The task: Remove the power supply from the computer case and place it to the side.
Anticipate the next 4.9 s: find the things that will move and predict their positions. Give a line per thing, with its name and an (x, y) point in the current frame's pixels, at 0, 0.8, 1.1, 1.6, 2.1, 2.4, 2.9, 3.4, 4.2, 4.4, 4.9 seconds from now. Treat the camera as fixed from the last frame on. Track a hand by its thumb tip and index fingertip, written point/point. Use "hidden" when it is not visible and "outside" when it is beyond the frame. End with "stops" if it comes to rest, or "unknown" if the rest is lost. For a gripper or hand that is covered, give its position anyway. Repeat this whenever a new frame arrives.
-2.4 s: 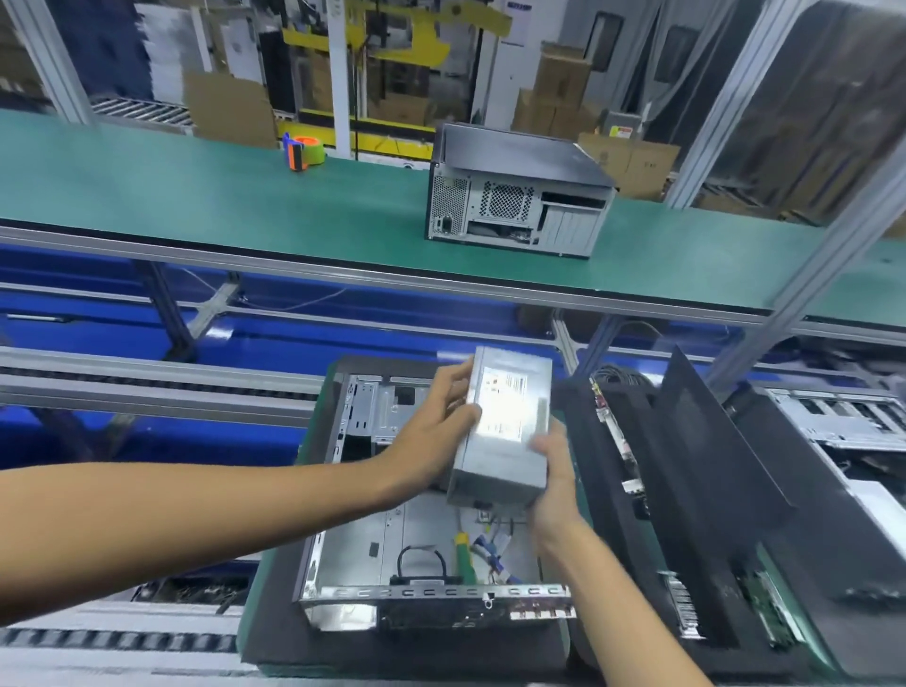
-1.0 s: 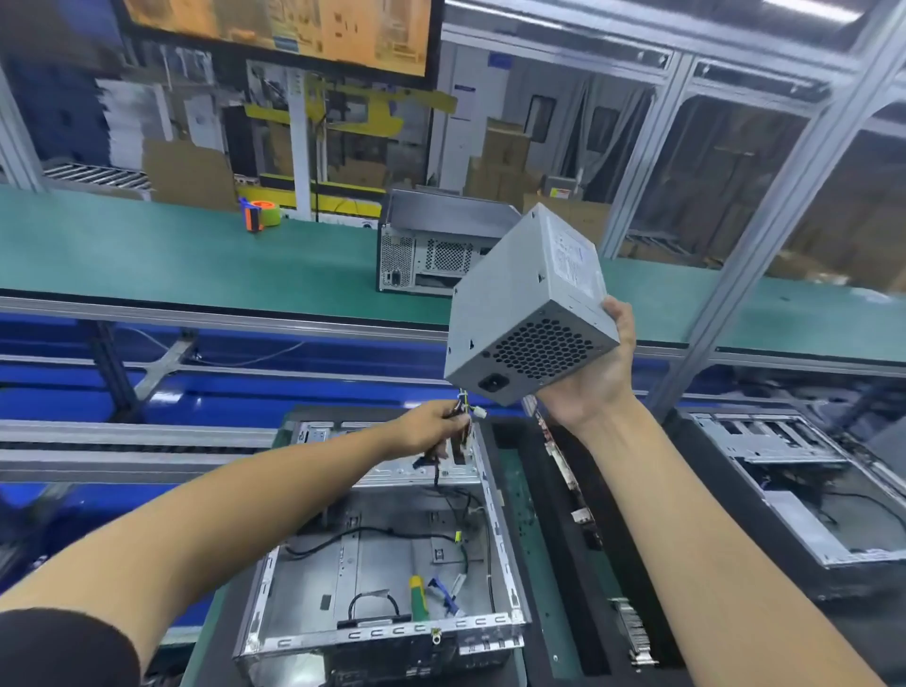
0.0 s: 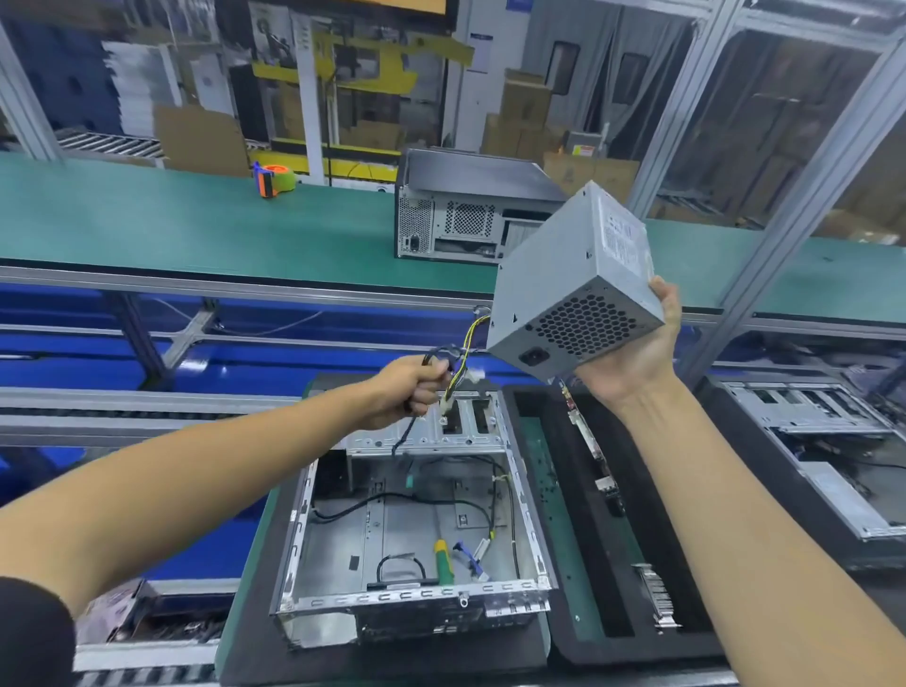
grey power supply with cables: (573, 283) (644, 326) (637, 336) (593, 356) (586, 387) (607, 392) (622, 407) (626, 416) (596, 441) (611, 450) (662, 480)
green motherboard: (590, 443) (590, 443) (590, 443) (600, 426) (626, 417) (624, 422) (628, 425) (631, 424) (606, 418) (604, 419) (607, 405)
left hand: (447, 366)/(441, 379) (590, 332)/(601, 352) (586, 337)/(599, 350) (581, 356)/(519, 336) (581, 386)/(527, 366) (601, 389)/(545, 372) (629, 405)/(570, 382) (630, 408)/(566, 390) (601, 438)/(539, 406) (615, 448)/(554, 417) (669, 469)/(603, 449)
right hand: (639, 278)/(591, 273) (701, 337)/(644, 319) (674, 354)/(643, 344) (591, 465)/(575, 442) (647, 458)/(647, 434) (645, 457)/(644, 444) (654, 470)/(655, 436) (676, 455)/(657, 443) (629, 420)/(631, 412) (628, 420)/(630, 411) (634, 415)/(638, 417)

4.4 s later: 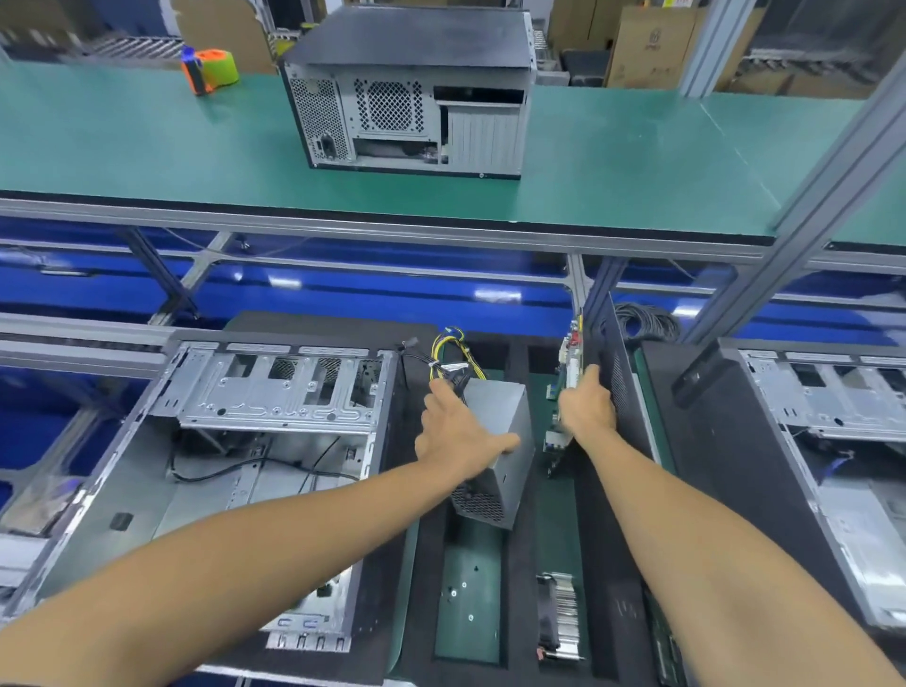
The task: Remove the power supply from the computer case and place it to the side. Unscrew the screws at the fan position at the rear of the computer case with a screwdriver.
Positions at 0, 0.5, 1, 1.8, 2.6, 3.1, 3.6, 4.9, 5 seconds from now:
grey power supply with cables: (497, 452) (557, 498) (570, 478) (568, 504) (564, 510) stops
open metal computer case: (234, 489) (234, 489) (234, 489) (234, 489) (249, 491) (235, 492) (228, 453) (246, 443) (245, 443)
left hand: (517, 444)/(449, 393) (585, 482)/(507, 442) (610, 491)/(527, 455) (513, 491)/(485, 471) (272, 500)/(266, 492) (190, 626)/(236, 586) (192, 557)/(227, 520) (207, 557)/(222, 510) (210, 562)/(227, 518)
right hand: (576, 397)/(585, 384) (579, 393)/(592, 394) (606, 438)/(600, 444) (587, 455)/(583, 462) (356, 464)/(361, 441) (374, 486)/(383, 472) (406, 520)/(406, 495) (371, 591)/(395, 515) (366, 609)/(391, 526)

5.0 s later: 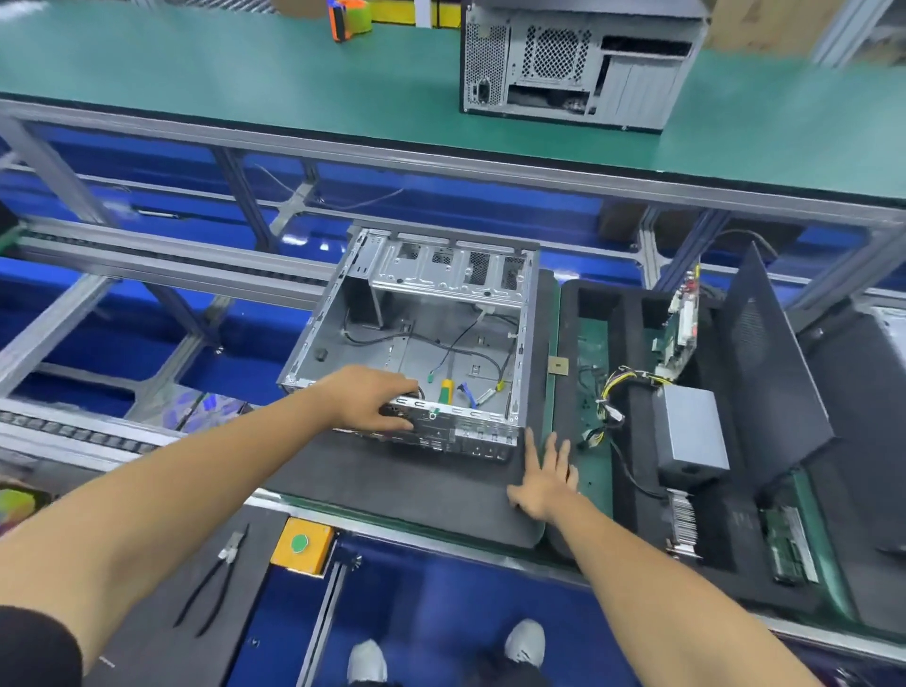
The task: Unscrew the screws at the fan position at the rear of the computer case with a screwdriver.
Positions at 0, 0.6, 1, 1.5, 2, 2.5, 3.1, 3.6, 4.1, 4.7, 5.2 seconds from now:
green and yellow screwdriver: (446, 390) (446, 390) (460, 400) (450, 384) (391, 447) (400, 536) (403, 532) (415, 520) (418, 516) (413, 510) (417, 519)
left hand: (409, 428)/(414, 399) (434, 427)/(420, 411) (470, 386)/(459, 372) (461, 359)/(457, 329) (393, 381)/(388, 369) (425, 449)/(428, 429) (420, 445)/(423, 429) (426, 445)/(435, 442) (428, 437)/(438, 440) (415, 416)/(419, 433) (424, 426)/(433, 430)
right hand: (514, 491)/(533, 429) (545, 460)/(540, 440) (518, 373)/(529, 341) (518, 382)/(522, 348) (439, 427)/(423, 400) (436, 422)/(437, 409) (440, 420)/(433, 407) (441, 420)/(433, 408) (439, 422)/(429, 410) (442, 421)/(433, 410) (439, 420)/(437, 414)

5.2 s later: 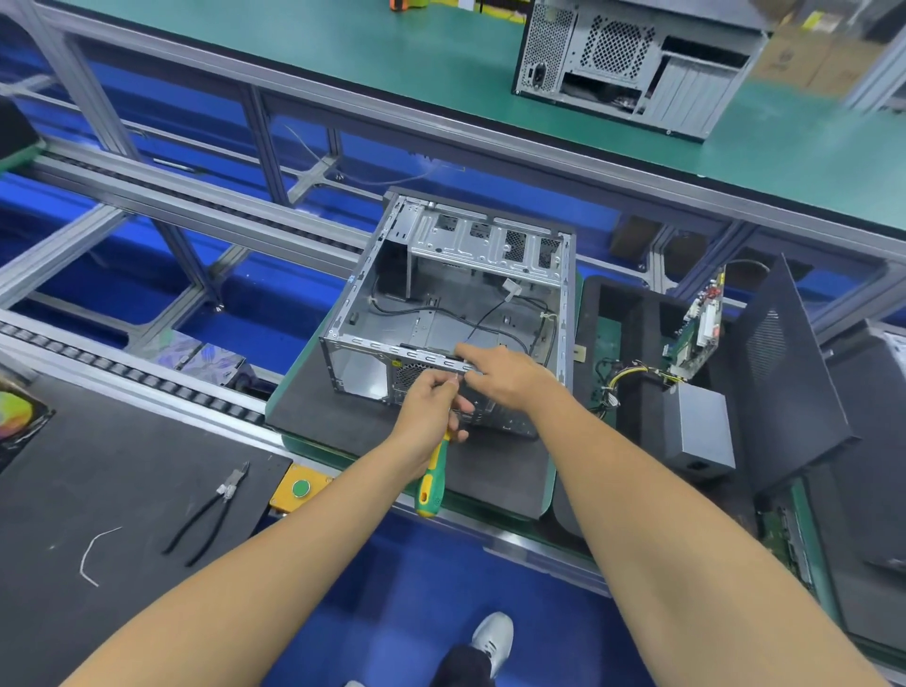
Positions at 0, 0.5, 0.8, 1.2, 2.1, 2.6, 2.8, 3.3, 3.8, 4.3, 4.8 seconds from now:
left hand: (453, 379)/(461, 384) (457, 382)/(461, 389) (452, 383)/(455, 388) (454, 383)/(457, 387) (450, 380)/(456, 386) (451, 379)/(460, 388) (455, 381)/(461, 389) (463, 386)/(460, 391) (458, 380)/(458, 389) (461, 382)/(457, 391) (464, 398)/(461, 407)
right hand: (467, 376)/(466, 371) (467, 375)/(462, 370) (469, 374)/(460, 368) (467, 375)/(459, 369) (467, 374)/(456, 364) (469, 373)/(465, 366) (468, 372)/(465, 367) (459, 375)/(472, 341) (437, 455)/(421, 471) (436, 464)/(417, 478) (440, 468)/(416, 471)

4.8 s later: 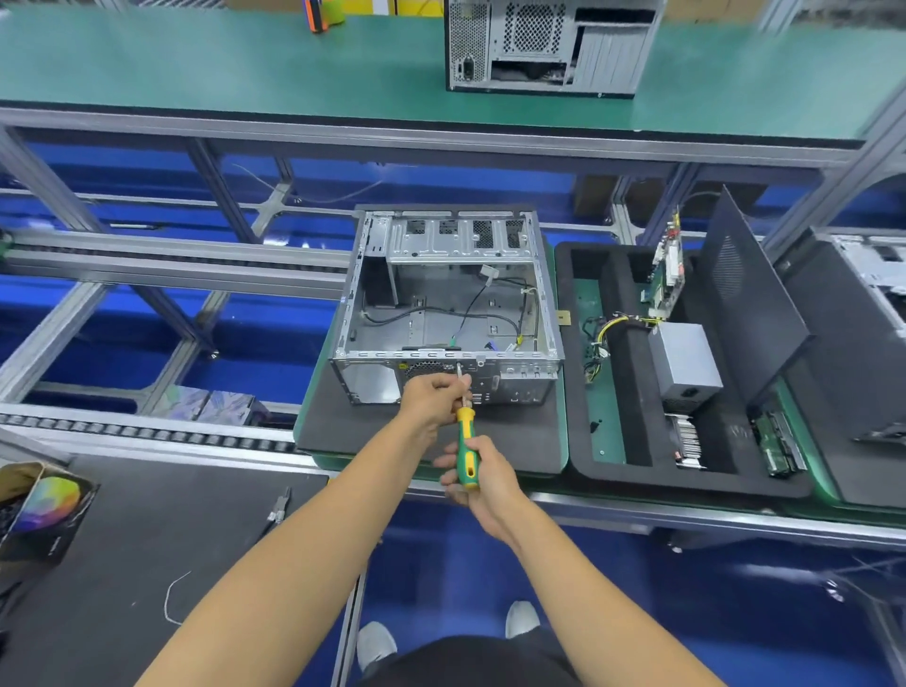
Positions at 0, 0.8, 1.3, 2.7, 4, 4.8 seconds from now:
left hand: (470, 381)/(469, 390) (468, 389)/(468, 393) (470, 410)/(458, 397) (458, 408)/(468, 405) (474, 402)/(472, 395) (461, 367)/(462, 373)

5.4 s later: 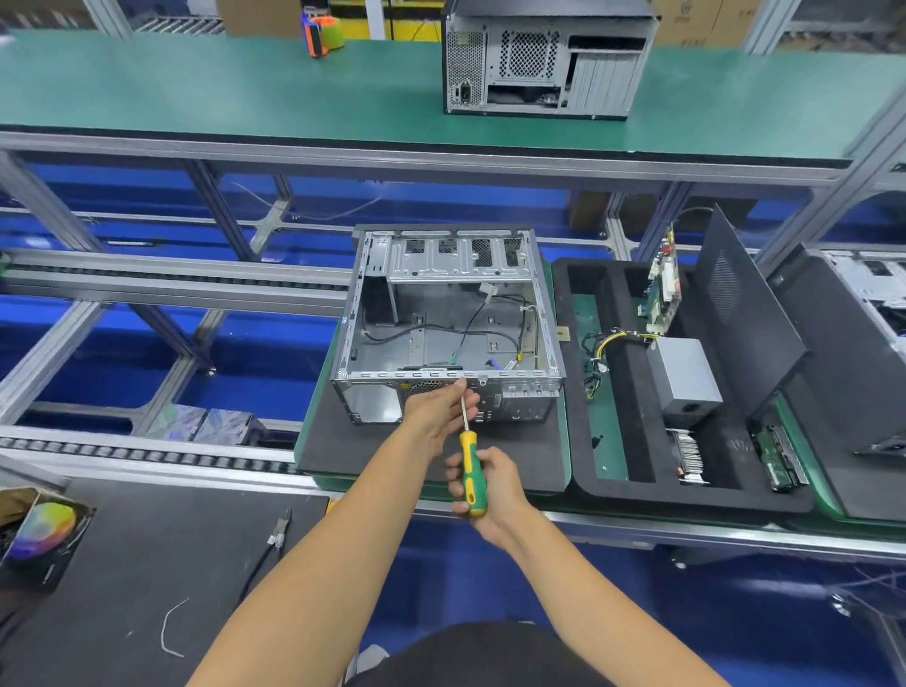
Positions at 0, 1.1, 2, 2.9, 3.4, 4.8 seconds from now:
green and yellow screwdriver: (473, 469) (474, 491) (471, 481) (469, 481) (465, 480) (472, 468)
left hand: (466, 384)/(467, 392) (433, 409)/(439, 410) (467, 414)/(467, 426) (461, 413)/(467, 421) (471, 415)/(463, 430) (460, 421)/(473, 426)
right hand: (471, 457)/(448, 465) (462, 486)/(473, 480) (464, 470)/(464, 472) (463, 466)/(452, 475) (459, 469)/(469, 476) (461, 479)/(478, 489)

